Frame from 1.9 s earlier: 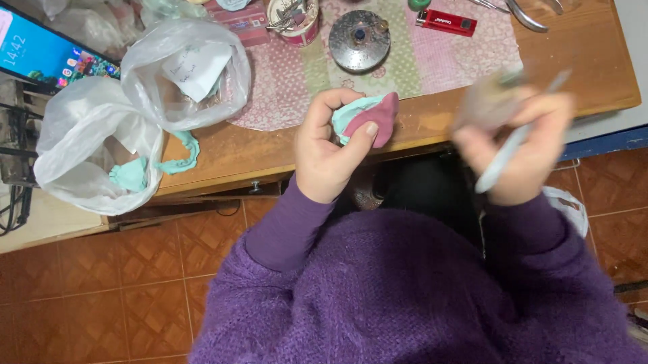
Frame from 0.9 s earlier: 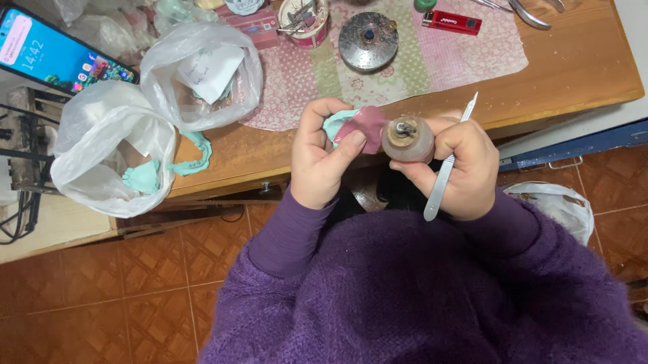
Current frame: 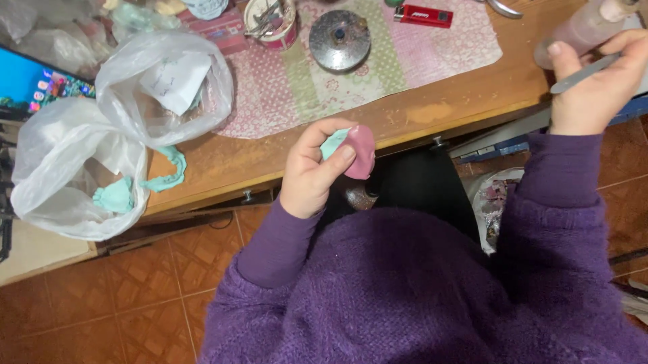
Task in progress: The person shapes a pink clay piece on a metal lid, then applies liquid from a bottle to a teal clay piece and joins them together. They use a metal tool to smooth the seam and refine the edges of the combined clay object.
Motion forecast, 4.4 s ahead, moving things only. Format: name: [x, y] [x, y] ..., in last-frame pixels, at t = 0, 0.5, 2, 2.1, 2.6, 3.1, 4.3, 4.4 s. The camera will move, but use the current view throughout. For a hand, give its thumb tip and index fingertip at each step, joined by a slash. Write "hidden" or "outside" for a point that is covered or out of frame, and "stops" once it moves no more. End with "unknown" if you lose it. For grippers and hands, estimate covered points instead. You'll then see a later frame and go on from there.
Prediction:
pink and teal clay piece: [350, 151] [350, 161] [345, 167] [344, 168] [347, 172] [353, 170] [358, 156] [359, 156]
translucent plastic bottle: [581, 32] [562, 42] stops
metal scalpel tool: [599, 67] [468, 156] [418, 180] [418, 179] [428, 181] [428, 181] [453, 178] [469, 167]
left hand: [351, 153]/[351, 127] [353, 164]/[353, 135] [349, 163]/[353, 145] [348, 163]/[354, 145] [352, 170]/[357, 153] [355, 164]/[354, 144] [350, 156]/[341, 136] [352, 155]/[340, 131]
right hand: [558, 48]/[607, 48] [437, 140]/[434, 127] [368, 174]/[385, 174] [368, 173]/[386, 177] [377, 175]/[398, 178] [381, 172]/[399, 175] [411, 162]/[439, 164] [453, 144]/[428, 135]

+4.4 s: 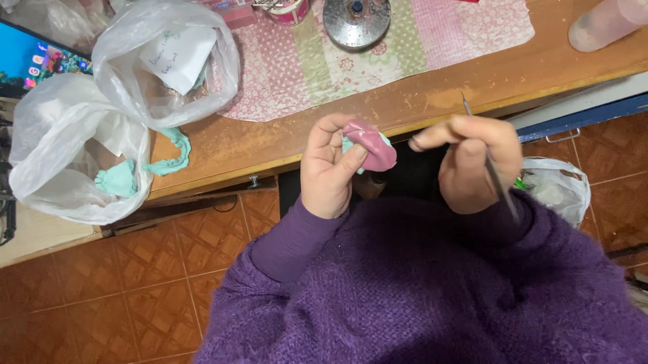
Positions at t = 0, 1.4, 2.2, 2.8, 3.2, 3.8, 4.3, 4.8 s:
pink and teal clay piece: [370, 147] [378, 155] [358, 115] [351, 115] [344, 122] [370, 135] [377, 145] [377, 150]
translucent plastic bottle: [606, 23] [606, 23] [425, 126] [391, 142] [480, 80] [589, 24] stops
metal scalpel tool: [490, 162] [504, 151] [466, 145] [433, 157] [506, 117] [627, 96] [471, 174] [457, 187]
left hand: [363, 146]/[350, 120] [379, 160]/[372, 146] [359, 126]/[349, 107] [353, 126]/[338, 109] [348, 130]/[331, 114] [367, 144]/[365, 121] [376, 151]/[376, 130] [379, 160]/[382, 140]
right hand: [474, 136]/[446, 126] [447, 132]/[481, 119] [406, 163]/[463, 134] [380, 170]/[426, 155] [453, 108]/[510, 96] outside [423, 169]/[429, 153] [408, 177]/[430, 173]

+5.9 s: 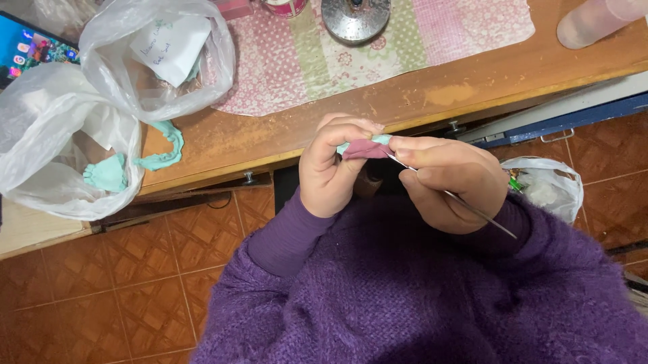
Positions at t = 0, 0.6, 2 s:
metal scalpel tool: [453, 196] [471, 172] [454, 184]
left hand: [377, 154]/[368, 138] [363, 153]/[357, 140] [359, 165]/[356, 140]
right hand: [403, 176]/[422, 173] [424, 175]/[456, 163] [404, 188]/[426, 183]

